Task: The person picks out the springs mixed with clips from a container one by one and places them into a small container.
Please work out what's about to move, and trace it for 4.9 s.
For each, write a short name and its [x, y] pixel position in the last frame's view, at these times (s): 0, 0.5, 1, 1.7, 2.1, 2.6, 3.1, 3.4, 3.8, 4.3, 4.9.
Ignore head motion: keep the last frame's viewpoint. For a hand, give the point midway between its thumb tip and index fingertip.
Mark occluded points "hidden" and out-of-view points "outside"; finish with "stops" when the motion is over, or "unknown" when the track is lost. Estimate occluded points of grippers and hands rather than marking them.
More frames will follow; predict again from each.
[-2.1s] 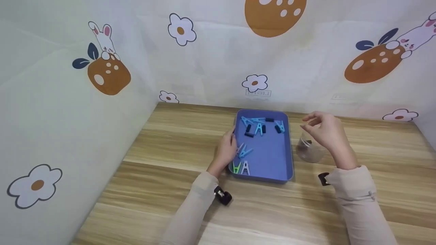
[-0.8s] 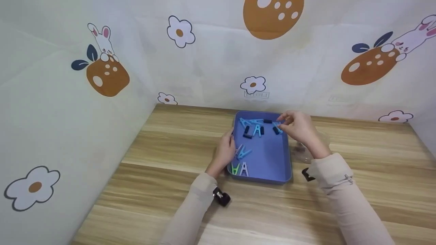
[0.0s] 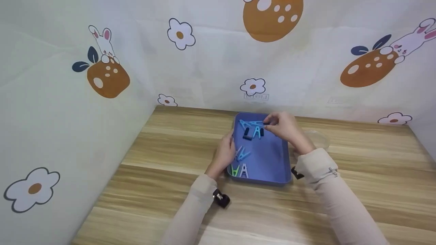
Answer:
right hand: [263, 127] [256, 126] [252, 127] [249, 129] [247, 132] [248, 137] stops

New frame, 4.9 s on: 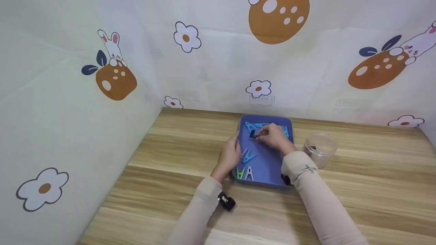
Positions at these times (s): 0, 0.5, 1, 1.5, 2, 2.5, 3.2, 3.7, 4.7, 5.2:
small black spring: [254, 137] [255, 136] [255, 135] [257, 133] [258, 131] [261, 131] [262, 133] [265, 134] [272, 136] [275, 137]
right hand: [255, 140] [256, 138] [257, 138] [259, 137] [260, 135] [262, 135] [263, 136] [265, 138] [273, 140] [277, 142]

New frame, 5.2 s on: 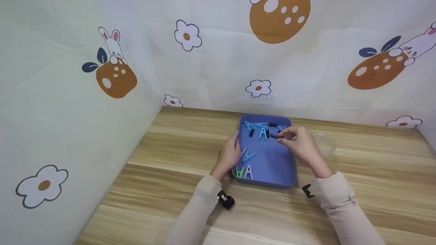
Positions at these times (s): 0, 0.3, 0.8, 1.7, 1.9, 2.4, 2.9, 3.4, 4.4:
small black spring: [275, 136] [277, 137] [282, 137] [291, 139] [293, 139] [298, 139] [305, 137] [311, 136] [320, 139]
right hand: [276, 141] [279, 141] [284, 142] [293, 144] [294, 144] [300, 144] [307, 143] [313, 142] [321, 144]

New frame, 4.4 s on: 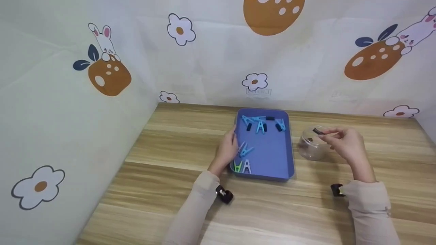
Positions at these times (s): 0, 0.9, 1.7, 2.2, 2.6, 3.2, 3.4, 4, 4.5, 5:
small black spring: [317, 131] [318, 135] [309, 157] [309, 157] [309, 157] [309, 157] [309, 157] [309, 157] hidden hidden
right hand: [319, 136] [320, 139] [320, 134] [315, 128] [310, 126] [299, 122] [296, 122] [284, 121] [276, 122] [271, 123]

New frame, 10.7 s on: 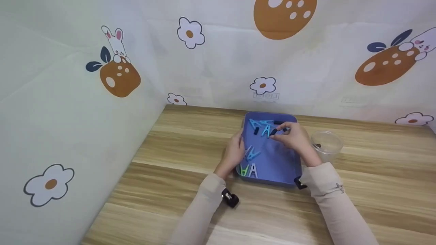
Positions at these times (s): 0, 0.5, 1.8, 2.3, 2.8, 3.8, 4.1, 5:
small black spring: [273, 132] [277, 133] [294, 137] [300, 137] [307, 135] [322, 135] [325, 136] [328, 141]
right hand: [272, 136] [276, 137] [292, 142] [298, 140] [305, 139] [320, 139] [323, 140] [327, 144]

